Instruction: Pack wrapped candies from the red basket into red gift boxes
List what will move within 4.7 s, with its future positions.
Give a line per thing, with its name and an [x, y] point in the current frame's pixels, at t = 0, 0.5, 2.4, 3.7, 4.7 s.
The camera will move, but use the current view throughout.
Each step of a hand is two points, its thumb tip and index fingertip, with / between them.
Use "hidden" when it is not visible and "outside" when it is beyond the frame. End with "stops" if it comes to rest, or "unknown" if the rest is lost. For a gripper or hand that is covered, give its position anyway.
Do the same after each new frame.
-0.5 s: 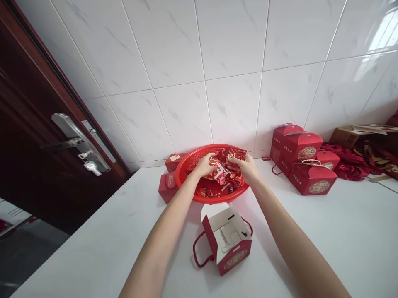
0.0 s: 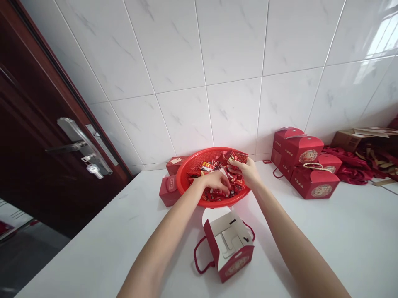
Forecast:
left hand: [224, 185]/[227, 183] [233, 196]/[237, 190] [210, 180]/[211, 166] [217, 172]/[218, 170] [218, 156]/[219, 156]

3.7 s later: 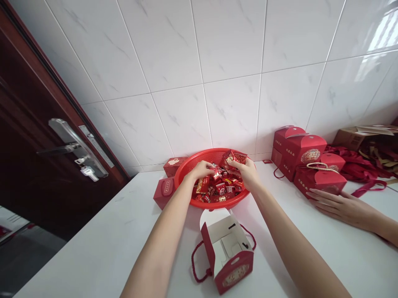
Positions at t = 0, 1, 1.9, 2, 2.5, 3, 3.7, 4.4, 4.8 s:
red gift box with cord handles: [228, 252] [228, 252] [228, 252] [228, 252] [229, 256] [229, 259] [229, 261] [229, 262] [230, 268]
handful of red wrapped candies: [236, 159] [235, 160] [237, 169] [238, 176] [229, 219] [227, 230] [221, 240] [224, 261] hidden
left hand: [215, 174]/[217, 172] [217, 157]/[217, 157] [210, 187]/[210, 177] [214, 202]/[214, 196] [212, 221]/[202, 234] [202, 238]/[213, 233] [200, 239]/[211, 236] [202, 242]/[213, 225] [205, 243]/[214, 238]
right hand: [227, 161]/[230, 160] [227, 159]/[230, 159] [226, 180]/[227, 177] [228, 190]/[227, 187] [230, 232]/[222, 232] [228, 245]/[226, 242] [217, 230]/[214, 230] [231, 226]/[233, 224] [236, 241]/[233, 248]

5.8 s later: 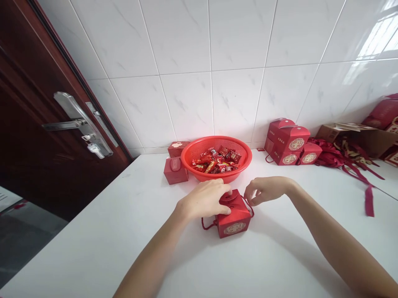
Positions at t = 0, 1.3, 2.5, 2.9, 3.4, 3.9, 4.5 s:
red gift box with cord handles: [233, 215] [250, 202] [300, 164] stops
red gift box with cord handles: [175, 171] [175, 171] [175, 171] [175, 171] [175, 171] [175, 171] [176, 179]
left hand: [231, 211]/[230, 200] [245, 186]/[247, 165] [224, 174]/[225, 172] [224, 174]/[226, 174] [201, 159]/[204, 156] [167, 159]/[169, 157] [169, 165]/[170, 164]
right hand: [253, 204]/[251, 210] [239, 181]/[243, 187] [293, 156]/[298, 154] [291, 156]/[297, 155] [267, 156]/[266, 156] [218, 262]/[214, 271] [222, 259]/[216, 266]

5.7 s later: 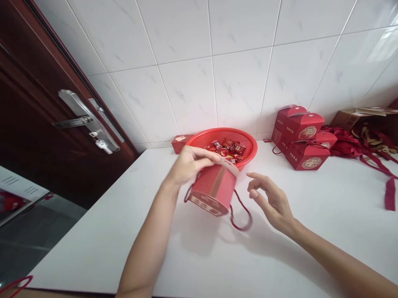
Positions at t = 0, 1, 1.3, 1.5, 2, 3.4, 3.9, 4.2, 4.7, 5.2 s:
red gift box with cord handles: [213, 189] [229, 201] [227, 202] [226, 203] [226, 207] [219, 201] stops
left hand: [216, 161]/[219, 161] [226, 189]/[234, 175] [205, 201]/[222, 175] [204, 205]/[218, 179] [203, 210]/[213, 185] [219, 168]/[228, 160] [224, 163]/[228, 155] [222, 161]/[224, 156] [216, 150]/[216, 147] [239, 165]/[238, 153]
right hand: [251, 190]/[245, 178] [253, 195]/[254, 188] [253, 192]/[251, 185] [246, 189]/[250, 187] [241, 219]/[244, 191] [239, 191]/[239, 198] [239, 192]/[239, 200] stops

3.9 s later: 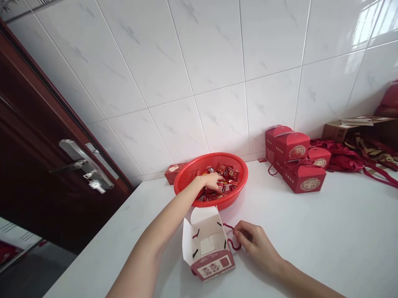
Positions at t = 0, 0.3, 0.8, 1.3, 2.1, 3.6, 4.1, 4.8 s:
left hand: [219, 193]/[223, 182] [217, 190]/[219, 184] [210, 178]/[210, 174] [233, 195]/[233, 179] [229, 194]/[233, 186] [221, 199]/[223, 198] [207, 181]/[209, 172] [208, 185]/[209, 171]
right hand: [234, 231]/[235, 241] [235, 233]/[236, 244] [235, 233]/[235, 244] [234, 233]/[236, 244] [235, 234]/[236, 245] [236, 238]/[235, 243] [235, 236]/[236, 244] [238, 216]/[237, 221]

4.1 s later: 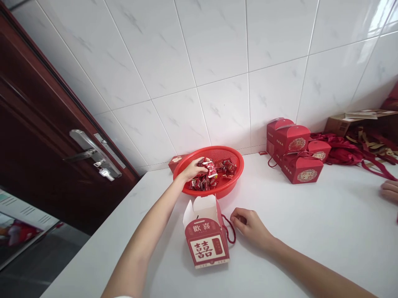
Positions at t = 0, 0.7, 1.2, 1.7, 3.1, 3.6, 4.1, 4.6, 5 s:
handful of red and white wrapped candies: [209, 167] [211, 170] [211, 165] [218, 161] [224, 159] [221, 160] [220, 161] [221, 160] [216, 160]
left hand: [209, 170]/[211, 162] [210, 174]/[210, 162] [213, 174]/[214, 160] [207, 168]/[211, 172] [210, 160]/[207, 166] [209, 158]/[204, 164] [210, 164]/[215, 168] [217, 178]/[213, 178] [218, 165]/[214, 168]
right hand: [234, 219]/[234, 225] [237, 201]/[236, 206] [212, 169]/[214, 164] [215, 159]/[217, 159] [220, 152]/[222, 153] [217, 156]/[218, 155] [215, 157]/[216, 158] [216, 156]/[218, 157] [211, 162]/[217, 159]

